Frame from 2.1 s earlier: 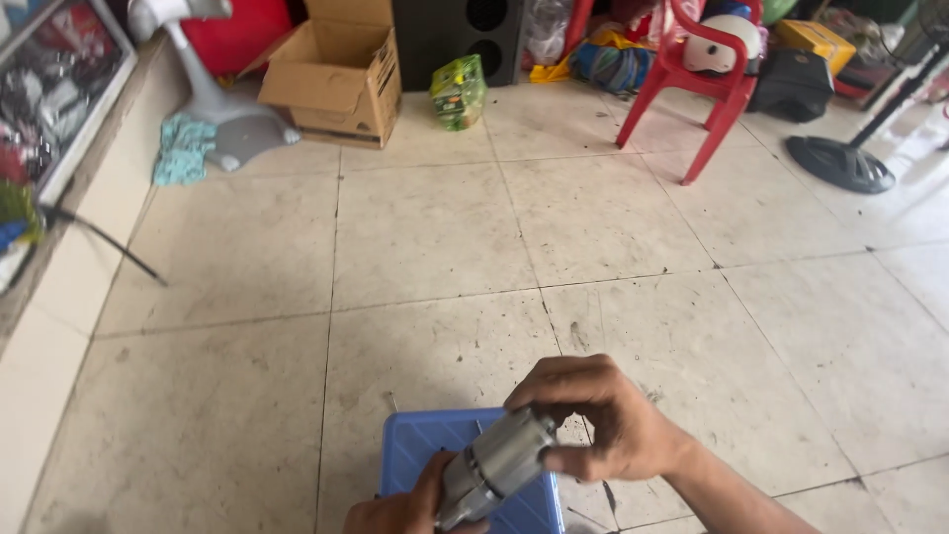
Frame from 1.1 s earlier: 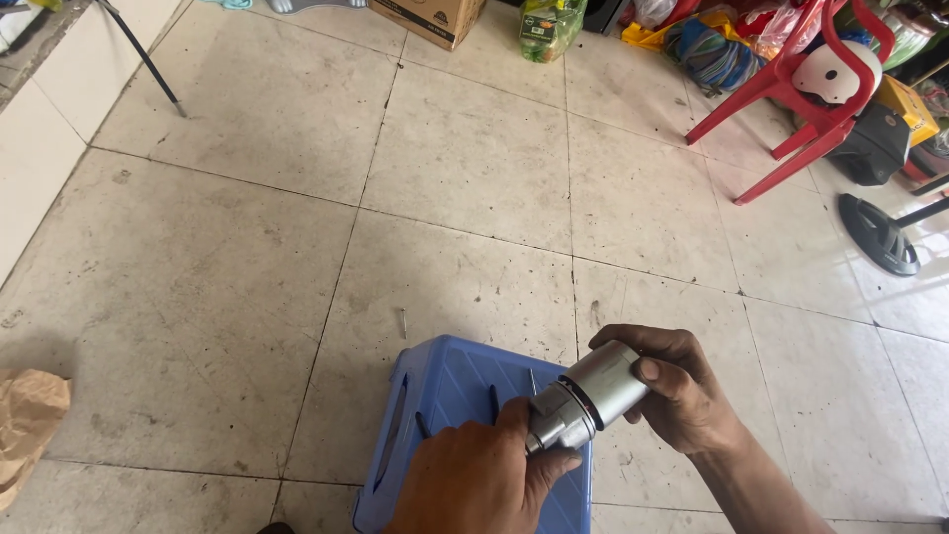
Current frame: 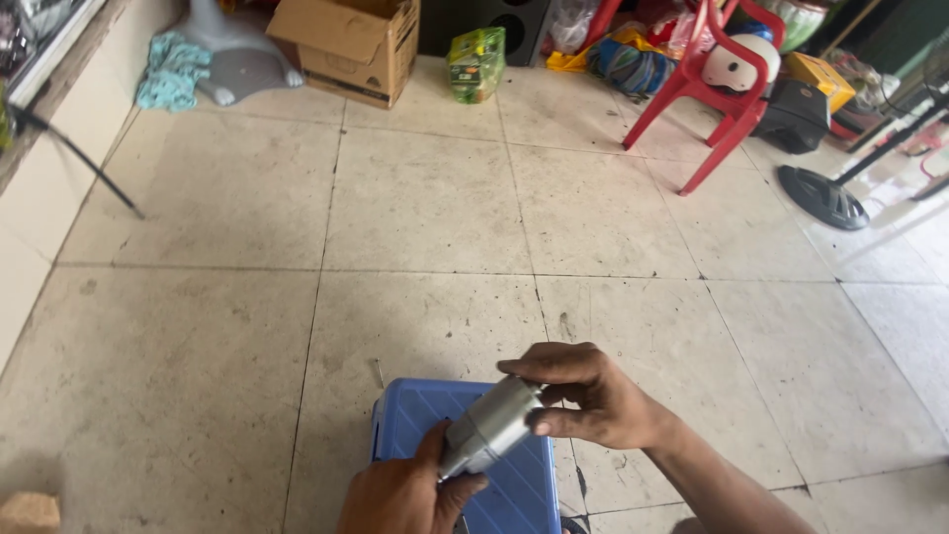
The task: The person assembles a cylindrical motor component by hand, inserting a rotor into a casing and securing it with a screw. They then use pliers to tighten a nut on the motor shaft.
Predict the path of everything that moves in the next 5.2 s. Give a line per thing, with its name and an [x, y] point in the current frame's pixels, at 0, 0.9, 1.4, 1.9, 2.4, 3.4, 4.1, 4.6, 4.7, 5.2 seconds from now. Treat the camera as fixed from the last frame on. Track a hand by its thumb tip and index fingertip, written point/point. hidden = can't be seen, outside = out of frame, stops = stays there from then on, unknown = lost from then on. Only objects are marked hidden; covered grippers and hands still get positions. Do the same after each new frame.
silver cylindrical motor casing: [504, 412] [452, 378] [441, 394] [451, 386] [422, 369] [436, 403] [490, 426] [495, 417] [493, 421] [487, 432]
rotor with metal end housing: [464, 449] [425, 436] [448, 449] [436, 450] [428, 432] hidden [457, 465] [445, 430] [445, 434] [438, 437]
long thin metal screw: [485, 411] [485, 411] [485, 411] [485, 411] [485, 411] [505, 391] hidden hidden hidden hidden
left hand: [475, 468]/[444, 421] [392, 426]/[445, 413] [420, 415]/[447, 372] [398, 383]/[457, 365] [389, 365]/[445, 356] [465, 438]/[450, 376] [499, 491]/[478, 377] [460, 453]/[423, 352] [463, 456]/[437, 361] [438, 447]/[420, 378]
right hand: [531, 429]/[497, 379] [497, 486]/[489, 340] [467, 472]/[461, 347] [491, 498]/[477, 349] outside [519, 411]/[511, 388] [502, 472]/[487, 393] [515, 455]/[500, 398] [513, 457]/[497, 402] [527, 455]/[490, 422]

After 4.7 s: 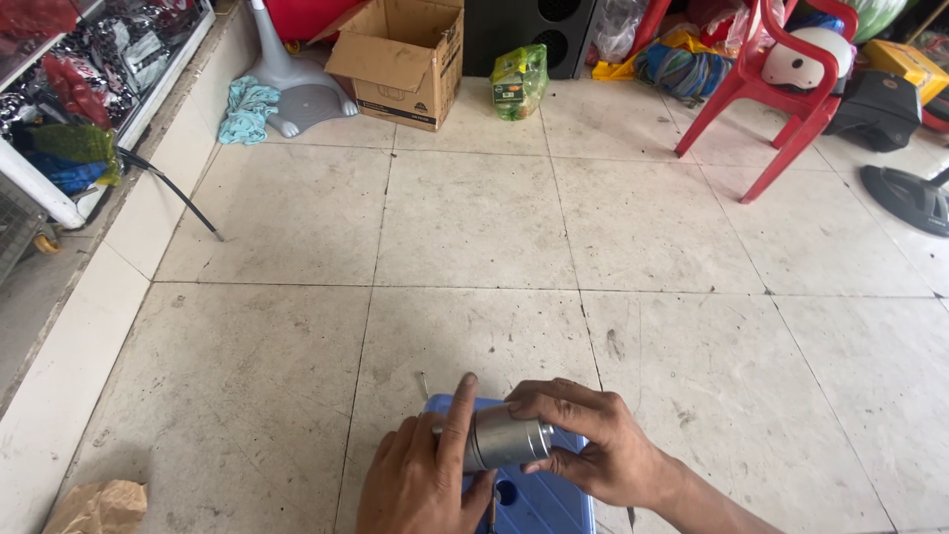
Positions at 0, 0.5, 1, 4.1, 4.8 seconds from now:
silver cylindrical motor casing: [512, 438] [507, 449] [519, 453] [615, 411] [593, 424]
rotor with metal end housing: [469, 448] [462, 450] [471, 450] [477, 470] [493, 478]
left hand: [487, 471]/[462, 377] [463, 461]/[445, 392] [470, 465]/[450, 410] [438, 457]/[445, 447] [476, 449]/[445, 451]
right hand: [526, 474]/[511, 419] [545, 474]/[506, 438] [510, 505]/[506, 428] [651, 433]/[603, 372] [633, 435]/[576, 390]

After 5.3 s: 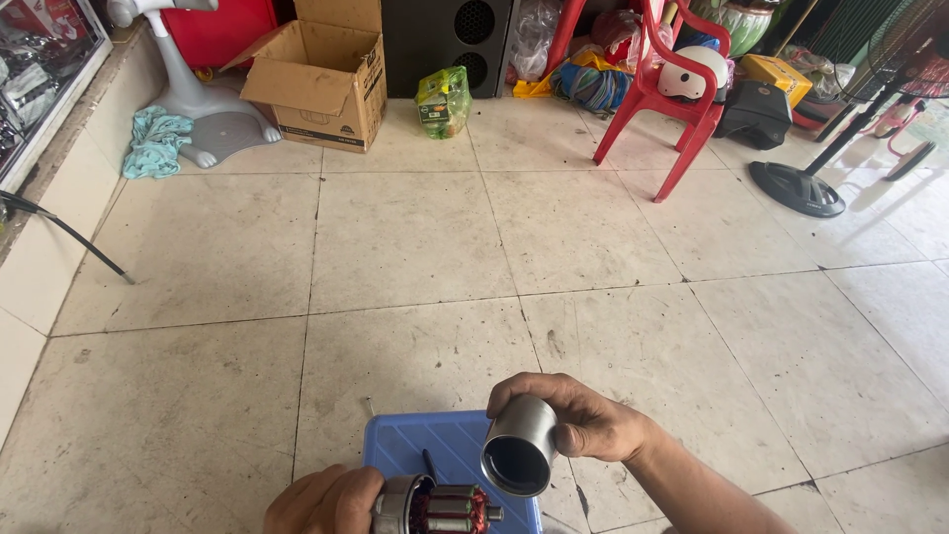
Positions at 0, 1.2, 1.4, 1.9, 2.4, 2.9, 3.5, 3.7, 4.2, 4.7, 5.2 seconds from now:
silver cylindrical motor casing: [520, 444] [519, 434] [492, 444] [474, 461] [474, 483] [491, 483] [443, 476] [442, 476] [443, 458] [449, 444] [437, 393]
rotor with metal end housing: [429, 509] [440, 490] [434, 482] [418, 474] [417, 491] [437, 498] [409, 486] [404, 491] [424, 489] [444, 488] [435, 445]
long thin metal screw: hidden hidden hidden hidden hidden hidden hidden hidden [509, 390] [475, 391] [443, 359]
left hand: [400, 483]/[375, 478] [462, 515]/[383, 454] [457, 497]/[386, 451] [448, 487]/[375, 437] [382, 473]/[375, 507] [419, 470]/[403, 481] [451, 500]/[424, 431] [456, 511]/[437, 431] [450, 505]/[440, 433] [456, 481]/[445, 417] [438, 424]/[448, 399]
right hand: [557, 439]/[499, 410] [554, 427]/[505, 394] [515, 469]/[484, 408] [480, 513]/[478, 436] [485, 490]/[475, 475] [499, 485]/[493, 474] [452, 523]/[435, 449] [454, 525]/[427, 440] [506, 396]/[485, 377] [478, 386]/[481, 368] [446, 363]/[442, 351]

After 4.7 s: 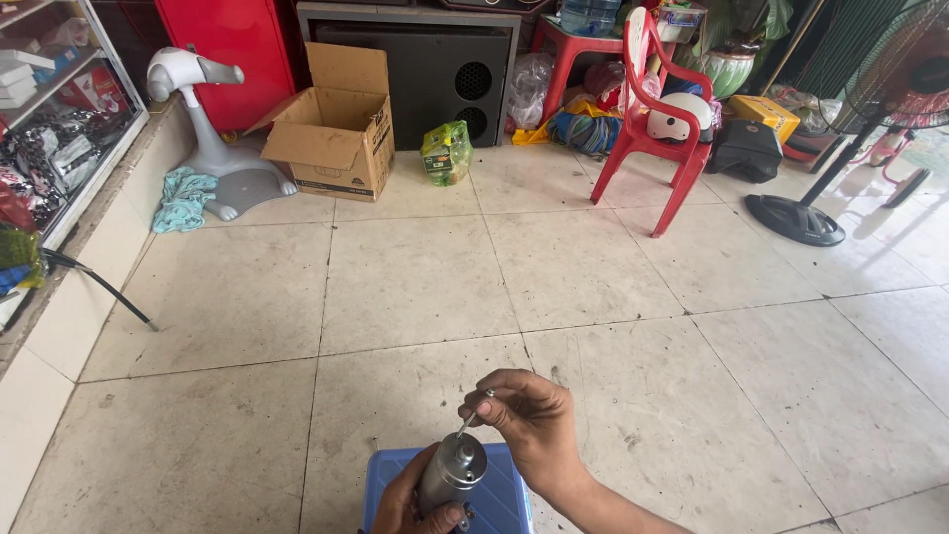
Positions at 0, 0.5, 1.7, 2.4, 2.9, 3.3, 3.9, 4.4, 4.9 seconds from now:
silver cylindrical motor casing: [454, 470] [442, 421] [434, 421] [436, 427] [435, 430] [400, 411] [307, 413] [295, 425] [282, 438]
rotor with metal end housing: [449, 515] [440, 472] [434, 472] [437, 478] [436, 481] [412, 456] [340, 459] [332, 462] [325, 465]
long thin metal screw: [473, 415] [444, 386] [437, 385] [443, 392] [442, 396] [396, 373] hidden hidden hidden
blue plastic stool: [474, 504] [474, 504] [474, 504] [474, 504] [474, 504] [474, 504] [474, 504] [427, 500] outside
left hand: [460, 506]/[450, 444] [443, 450]/[453, 427] [433, 445]/[449, 426] [437, 459]/[451, 424] [439, 457]/[447, 426] [407, 439]/[416, 406] [321, 448]/[313, 422] unknown
right hand: [475, 410]/[478, 393] [447, 390]/[443, 379] [449, 397]/[437, 388] [458, 403]/[449, 335] [461, 414]/[446, 353] [462, 462]/[444, 450] [549, 421]/[540, 399] outside [506, 480]/[501, 474]

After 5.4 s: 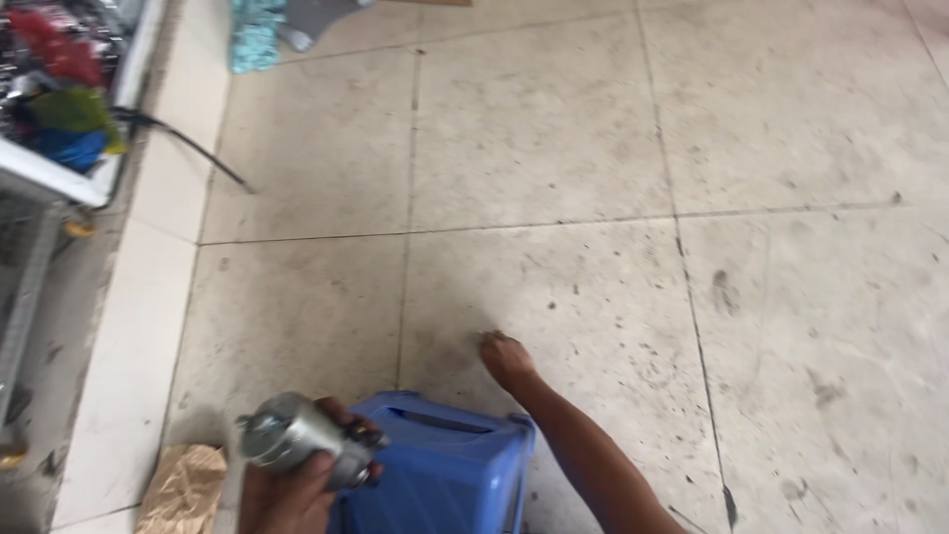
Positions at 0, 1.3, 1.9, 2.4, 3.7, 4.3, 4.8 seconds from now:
silver cylindrical motor casing: [289, 435] [394, 471] [390, 478] [383, 477] [373, 481] [395, 477] [392, 493]
long thin metal screw: [242, 421] [370, 431] [368, 439] [360, 438] [348, 442] [390, 449] [384, 461]
long thin metal screw: hidden outside [369, 531] [366, 517] [365, 523] outside outside
left hand: [332, 460]/[320, 401] [429, 515]/[411, 450] [428, 523]/[409, 458] [422, 519]/[401, 458] [416, 520]/[386, 457] [408, 500]/[367, 449] [413, 528]/[387, 466]
right hand: [489, 354]/[489, 346] outside outside [381, 530]/[369, 521] outside/[384, 446] outside outside

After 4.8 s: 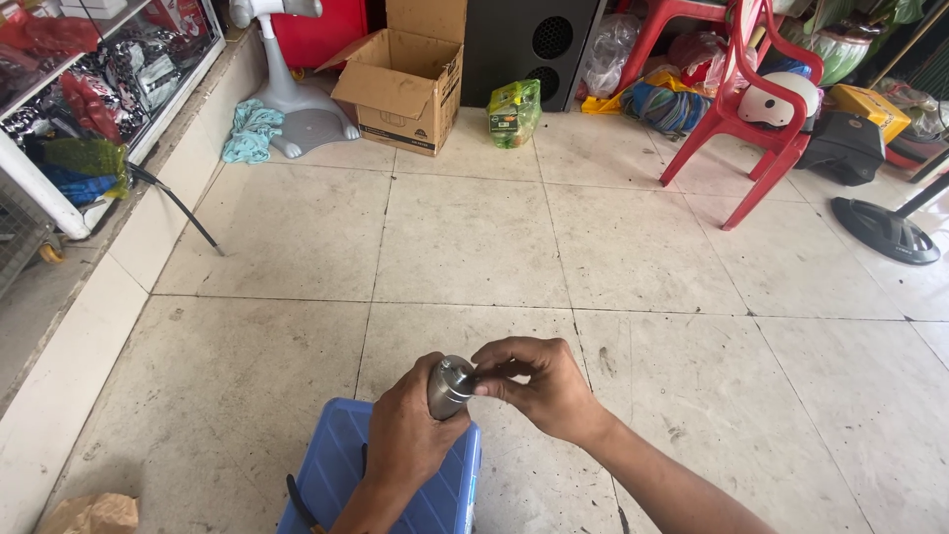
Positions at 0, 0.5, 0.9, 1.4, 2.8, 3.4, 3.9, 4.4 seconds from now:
long thin metal screw: [446, 363] [442, 362] [435, 355] stops
long thin metal screw: [473, 375] [475, 377] [471, 365] stops
right hand: [476, 396]/[471, 367] [479, 390]/[468, 365] [473, 377]/[469, 366] [465, 374]/[462, 362] [465, 375]/[461, 367] [464, 375]/[459, 365] [462, 387]/[457, 369] [465, 387]/[473, 318]

